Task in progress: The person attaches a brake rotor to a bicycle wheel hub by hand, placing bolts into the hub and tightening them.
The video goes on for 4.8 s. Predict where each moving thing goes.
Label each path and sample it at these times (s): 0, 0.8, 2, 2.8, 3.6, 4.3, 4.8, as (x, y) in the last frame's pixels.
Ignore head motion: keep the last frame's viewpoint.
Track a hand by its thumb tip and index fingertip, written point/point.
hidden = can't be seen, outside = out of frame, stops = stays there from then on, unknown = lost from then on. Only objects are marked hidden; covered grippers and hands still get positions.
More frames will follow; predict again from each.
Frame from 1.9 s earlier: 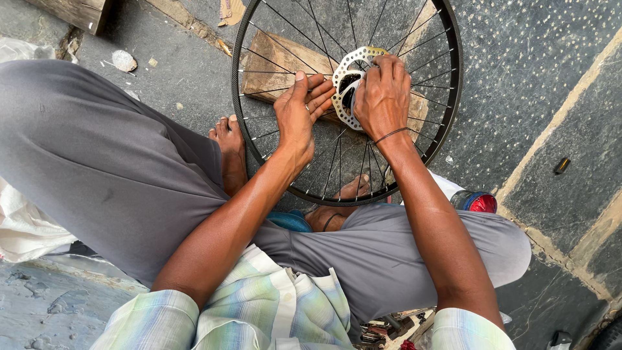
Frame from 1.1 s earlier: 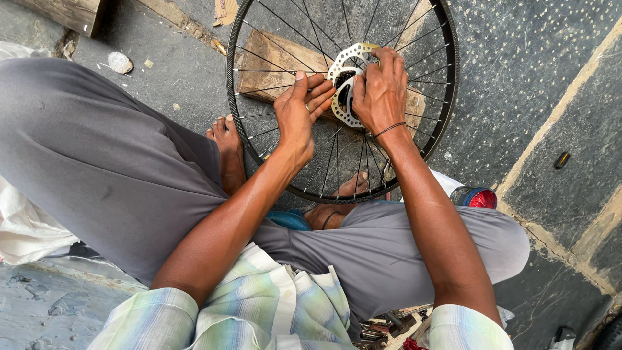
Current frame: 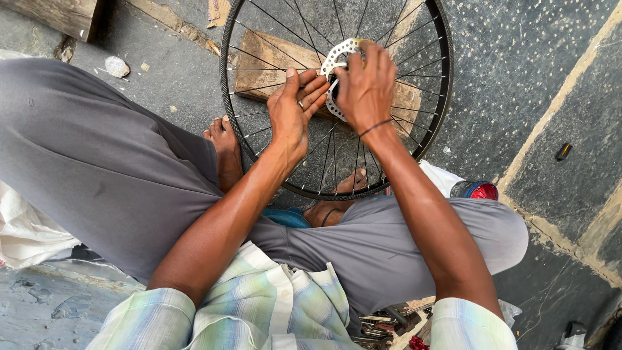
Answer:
small rotor bolt: hidden hidden (333, 82) (365, 75) hidden hidden hidden
left hand: (291, 70)/(315, 73) (288, 65)/(315, 64) (329, 81)/(337, 89) (302, 72)/(317, 82) (306, 74)/(322, 84) stops
right hand: (345, 67)/(354, 66) (334, 84)/(334, 78) (336, 84)/(337, 80) (371, 79)/(372, 77) (358, 87)/(362, 84) (365, 85)/(361, 79) (355, 83)/(362, 80)

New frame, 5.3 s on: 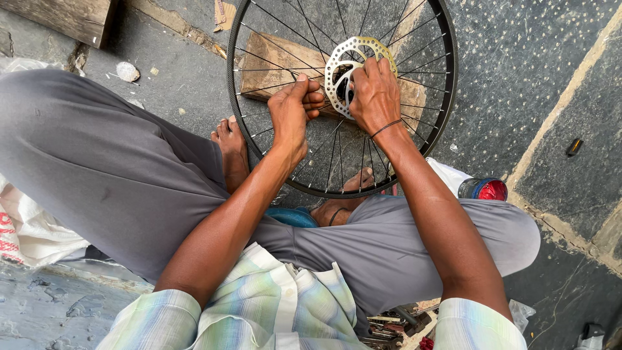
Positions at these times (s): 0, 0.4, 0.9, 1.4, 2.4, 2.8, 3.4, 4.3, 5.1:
black Allen key: (294, 77) (293, 77) (294, 77) (295, 76) (296, 78) (297, 76) (297, 78) (395, 46) hidden
left hand: (303, 78)/(316, 88) (302, 77)/(315, 88) (303, 78)/(316, 88) (304, 78)/(317, 88) (304, 79)/(317, 90) (306, 78)/(319, 89) (306, 77)/(319, 90) (350, 23)/(347, 30) (333, 39)/(330, 50)
right hand: (360, 83)/(360, 80) (357, 85)/(361, 83) (358, 84)/(359, 81) (355, 85)/(357, 81) (355, 85)/(360, 80) (357, 80)/(360, 74) (365, 89)/(363, 80) (384, 62)/(385, 62) (350, 86)/(352, 83)

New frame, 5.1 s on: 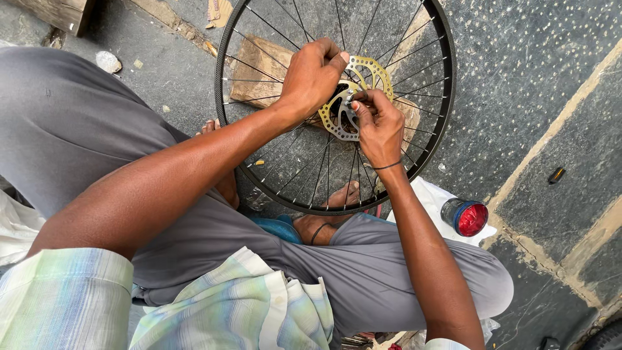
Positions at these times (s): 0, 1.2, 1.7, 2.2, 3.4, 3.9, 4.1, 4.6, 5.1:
left hand: (345, 54)/(339, 64) (362, 106)/(364, 98) (366, 110)/(364, 100) (358, 111)/(357, 96) (366, 113)/(366, 96) (359, 99)/(359, 90) (363, 104)/(363, 90) (367, 106)/(366, 92) (364, 110)/(366, 93)
right hand: (354, 103)/(356, 100) (362, 92)/(377, 98) (360, 93)/(375, 95) (359, 97)/(374, 113) (379, 117)/(393, 108) (362, 107)/(375, 92) (365, 76)/(381, 94) (371, 96)/(373, 121) (366, 101)/(389, 102)

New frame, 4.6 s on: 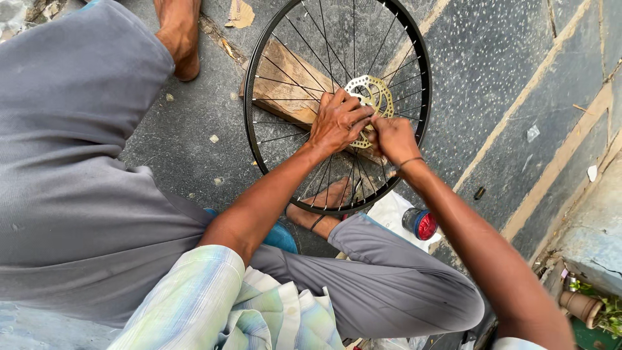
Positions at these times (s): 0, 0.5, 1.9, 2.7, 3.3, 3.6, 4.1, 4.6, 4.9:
black Allen key: hidden hidden (375, 115) (370, 117) (379, 106) (372, 111) (358, 125) (366, 119) (366, 119)
left hand: (371, 121)/(372, 109) (366, 124)/(370, 110) (365, 124)/(366, 111) (359, 119)/(365, 109) outside outside (392, 48)/(382, 49) (345, 80)/(342, 78) (342, 84)/(342, 84)
right hand: (374, 114)/(371, 136) (371, 117)/(388, 121) (382, 97)/(379, 105) (371, 119)/(385, 118) (390, 104)/(394, 107) (384, 113)/(386, 117) (373, 136)/(367, 134) (380, 124)/(379, 123) (380, 130)/(376, 117)

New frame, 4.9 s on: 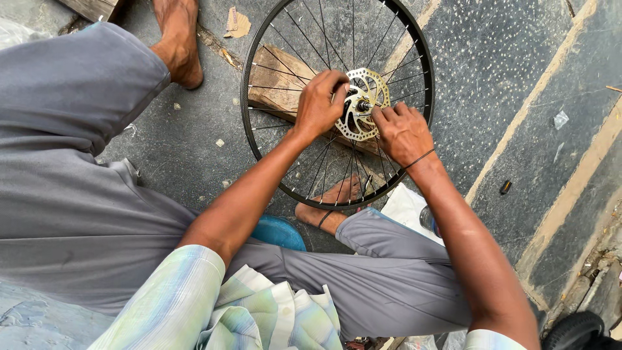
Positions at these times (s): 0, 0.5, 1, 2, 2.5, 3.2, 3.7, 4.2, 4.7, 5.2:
left hand: (343, 84)/(344, 84) (348, 108)/(361, 102) (348, 111)/(362, 105) (362, 119)/(366, 110) (366, 121)/(369, 109) (363, 119)/(367, 109) (363, 119)/(366, 108) (361, 118)/(366, 110) (369, 121)/(368, 114) (364, 119)/(367, 110)
right hand: (384, 124)/(378, 112) (378, 119)/(380, 116) (385, 120)/(383, 117) (375, 104)/(369, 119) (374, 97)/(373, 119) (370, 128)/(375, 115) (365, 114)/(383, 111) (372, 120)/(374, 110) (370, 115)/(384, 120) (364, 115)/(378, 110)

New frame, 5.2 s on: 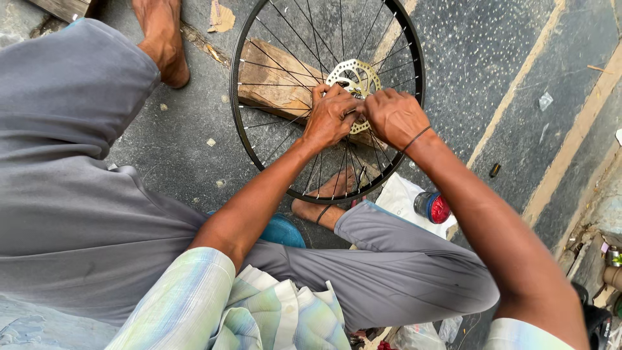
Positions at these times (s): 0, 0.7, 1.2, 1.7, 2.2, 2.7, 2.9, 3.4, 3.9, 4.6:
left hand: (360, 116)/(364, 106) (359, 112)/(364, 108) (366, 117)/(368, 108) (368, 119)/(370, 111) (359, 122)/(364, 113) (341, 117)/(360, 96) (343, 120)/(361, 97) (344, 120)/(361, 96) (350, 108)/(358, 100) (365, 116)/(366, 102)
right hand: (361, 111)/(375, 106) (366, 104)/(364, 132) (373, 88)/(381, 106) (383, 113)/(381, 96) (372, 124)/(379, 114) (385, 110)/(390, 113) (384, 108)/(390, 109) (389, 113)/(383, 109) (392, 108)/(386, 108) (358, 122)/(377, 109)

